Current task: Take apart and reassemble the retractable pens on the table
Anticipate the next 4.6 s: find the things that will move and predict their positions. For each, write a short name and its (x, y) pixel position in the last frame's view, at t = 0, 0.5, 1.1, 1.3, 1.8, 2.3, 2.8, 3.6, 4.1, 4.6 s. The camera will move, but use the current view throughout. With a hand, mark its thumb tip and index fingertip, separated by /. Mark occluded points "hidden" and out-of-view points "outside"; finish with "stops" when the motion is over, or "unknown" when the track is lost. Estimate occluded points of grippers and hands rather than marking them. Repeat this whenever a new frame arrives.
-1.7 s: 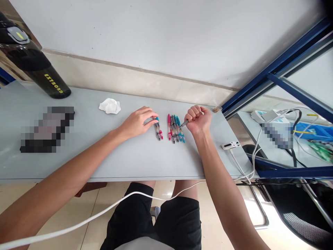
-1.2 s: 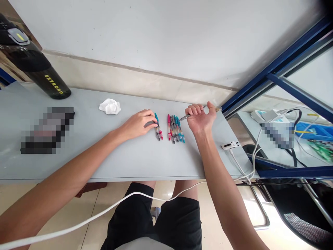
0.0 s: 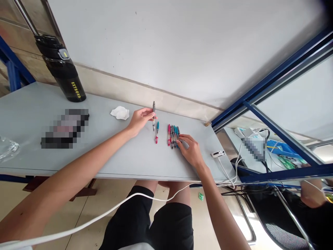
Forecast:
left hand: (157, 113)/(155, 113) (158, 116)/(155, 116) (159, 119)/(153, 118) (160, 121)/(156, 120) (158, 115)/(158, 114) (154, 115)/(146, 123) (155, 117)/(152, 123) (156, 114)/(147, 126) (158, 119)/(154, 121) (152, 109)/(141, 122)
right hand: (177, 140)/(176, 139) (158, 121)/(159, 122) (159, 123)/(158, 122) (160, 123)/(160, 122) (162, 121)/(160, 122) (160, 123)/(157, 124) (162, 122)/(158, 122) (162, 122)/(159, 123) (162, 123)/(161, 123) (164, 120)/(161, 122)

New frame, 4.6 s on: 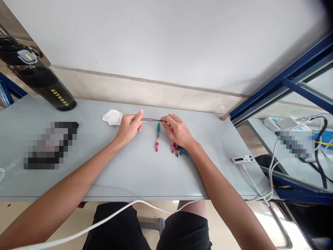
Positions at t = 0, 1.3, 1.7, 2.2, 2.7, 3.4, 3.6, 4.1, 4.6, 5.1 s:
gray retractable pen: (148, 119) (150, 120) (155, 122) stops
left hand: (145, 111)/(134, 128) (148, 112)/(139, 129) (153, 117)/(147, 129) (156, 123)/(152, 122) stops

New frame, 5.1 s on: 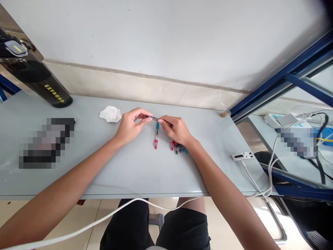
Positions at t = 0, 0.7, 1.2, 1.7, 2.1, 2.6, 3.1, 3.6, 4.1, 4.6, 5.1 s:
gray retractable pen: (153, 118) (158, 117) (180, 110) (187, 123) (186, 117) (199, 129) (190, 141) hidden hidden hidden hidden
teal pen with pink clicker: (157, 135) (157, 135) (157, 134) (152, 129) (152, 129) (144, 118) (141, 113) (148, 115) (155, 117) stops
left hand: (154, 119)/(153, 117) (154, 117)/(153, 115) (160, 132)/(161, 128) (158, 132)/(155, 134) (154, 130)/(154, 127) (150, 115)/(153, 113) (144, 107)/(144, 110) (149, 114)/(148, 114) (151, 113)/(153, 111) (150, 111)/(148, 121) (150, 110)/(145, 122)
right hand: (160, 120)/(160, 125) (162, 116)/(164, 121) (192, 98)/(190, 104) (197, 102)/(198, 115) (203, 94)/(198, 112) (203, 127)/(196, 128) (188, 144)/(186, 140) (164, 121)/(164, 117) (162, 120)/(159, 121) stops

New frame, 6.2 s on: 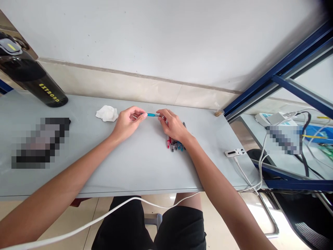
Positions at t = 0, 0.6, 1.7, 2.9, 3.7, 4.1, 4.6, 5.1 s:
teal pen with pink clicker: (156, 115) (151, 114) (148, 110) (155, 117) stops
left hand: (147, 114)/(145, 114) (141, 106)/(136, 118) (134, 101)/(133, 116) (149, 117)/(148, 116) (150, 116)/(147, 114) (150, 116)/(147, 114) stops

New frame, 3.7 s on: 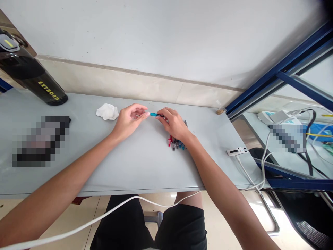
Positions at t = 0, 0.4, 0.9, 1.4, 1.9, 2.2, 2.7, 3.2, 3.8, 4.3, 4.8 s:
teal pen with pink clicker: (156, 115) (156, 115) (157, 115) (157, 115) (157, 116) (157, 116) (157, 116) (158, 117) (179, 104) (191, 114) (194, 106)
left hand: (151, 114)/(148, 112) (151, 114)/(148, 112) (152, 115)/(150, 113) (151, 114)/(151, 113) (151, 114)/(149, 115) (151, 115)/(151, 113) (151, 115)/(149, 114) (150, 114)/(151, 112) (155, 116)/(153, 116) (153, 116)/(151, 118) (153, 117)/(151, 119)
right hand: (157, 116)/(157, 118) (157, 117)/(158, 118) (157, 116)/(157, 118) (157, 117)/(156, 118) (156, 118)/(156, 119) (157, 117)/(156, 119) (156, 117)/(157, 119) (156, 117)/(157, 123) (193, 89)/(184, 103) (205, 97)/(201, 112) (223, 86)/(205, 105)

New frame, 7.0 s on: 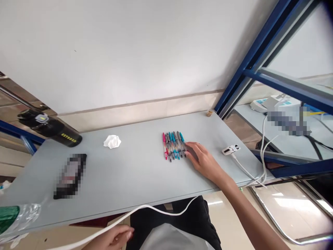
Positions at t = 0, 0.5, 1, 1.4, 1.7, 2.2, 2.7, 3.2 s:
pink retractable pen: (165, 146) (165, 146) (165, 146) (165, 146) (165, 146) (165, 146) (166, 145) (157, 152)
right hand: (188, 152)/(185, 146) (178, 122)/(185, 136) (178, 125)/(184, 138) (181, 122)/(186, 136) (178, 124)/(185, 137) (176, 126)/(183, 135) (160, 149)/(168, 146) (157, 142)/(162, 141)

